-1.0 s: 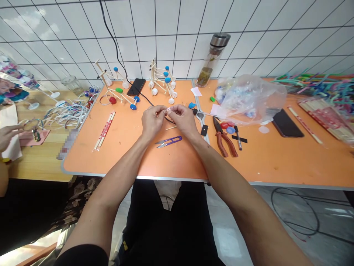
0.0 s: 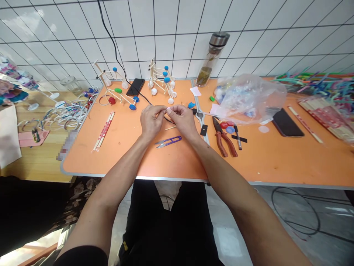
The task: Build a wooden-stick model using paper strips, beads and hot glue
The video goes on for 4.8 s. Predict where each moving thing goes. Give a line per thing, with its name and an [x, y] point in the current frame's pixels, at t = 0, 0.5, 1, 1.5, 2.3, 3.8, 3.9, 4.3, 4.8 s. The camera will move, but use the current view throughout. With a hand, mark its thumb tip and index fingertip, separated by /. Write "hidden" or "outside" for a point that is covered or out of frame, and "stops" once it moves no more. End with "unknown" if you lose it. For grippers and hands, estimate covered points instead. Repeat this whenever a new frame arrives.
right hand: [164, 107]/[168, 114] [167, 109]/[170, 115] [169, 112]/[171, 117] [158, 112]/[166, 113] [166, 109]/[168, 114] [165, 108]/[169, 113] [165, 109]/[168, 113] [169, 112]/[166, 112] [163, 115]/[166, 111]

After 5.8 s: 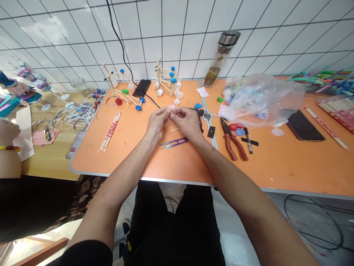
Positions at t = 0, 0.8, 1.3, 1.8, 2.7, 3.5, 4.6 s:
right hand: [169, 114]/[171, 115] [172, 115]/[172, 117] [172, 112]/[172, 116] [173, 113]/[173, 117] [173, 113]/[175, 117] [173, 111]/[175, 117] [176, 111]/[177, 117]

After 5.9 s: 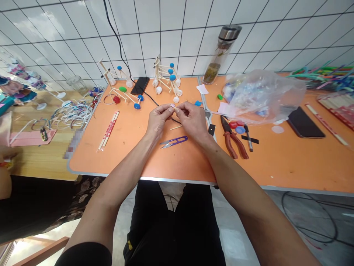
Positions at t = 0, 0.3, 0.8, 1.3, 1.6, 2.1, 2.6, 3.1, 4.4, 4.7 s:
wooden stick with pink paper wrapped on its tip: [174, 107] [173, 107] [172, 108] [169, 107] [167, 109] [165, 107] stops
black hot glue gun: [202, 110] [202, 110] [202, 110] [202, 110] [194, 110] [194, 106] [189, 90] [182, 94] [179, 98] [180, 98]
left hand: [176, 107]/[173, 107] [177, 107]/[173, 106] [177, 105]/[170, 107] [174, 103]/[168, 106] [170, 101]/[164, 104] [167, 100]/[161, 103] [165, 99]/[159, 102] [165, 98]/[160, 102] [162, 100]/[161, 102] [162, 100]/[160, 102]
right hand: [175, 109]/[175, 114] [175, 110]/[175, 114] [173, 110]/[172, 114] [173, 109]/[172, 112] [196, 116]/[200, 110] [197, 115]/[200, 106] [189, 104]/[195, 104] [184, 94]/[185, 102] [177, 104]/[181, 106] [178, 106]/[180, 105]

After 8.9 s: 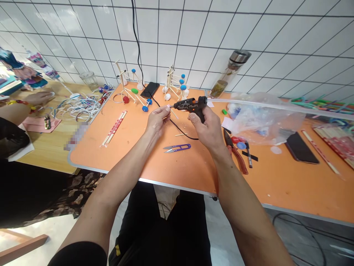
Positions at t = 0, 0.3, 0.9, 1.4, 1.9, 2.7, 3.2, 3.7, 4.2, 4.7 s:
black hot glue gun: [192, 106] [192, 106] [192, 106] [192, 106] [193, 106] [193, 106] [198, 113] [200, 117] [192, 118] [208, 121]
left hand: [173, 105]/[169, 107] [173, 105]/[169, 107] [174, 105]/[169, 108] [174, 105]/[169, 108] [173, 106]/[170, 108] [176, 106]/[171, 109] [177, 105]/[171, 108] [175, 104]/[170, 108] [176, 105]/[170, 108] [181, 109]/[175, 111]

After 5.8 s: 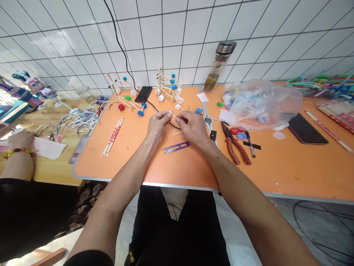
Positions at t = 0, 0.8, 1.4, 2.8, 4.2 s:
wooden stick with pink paper wrapped on its tip: [173, 115] [174, 114] [174, 113] [181, 110] [174, 114]
right hand: [178, 119]/[177, 124] [178, 119]/[177, 123] [179, 118]/[177, 121] [178, 108]/[182, 118] [176, 119]/[176, 123]

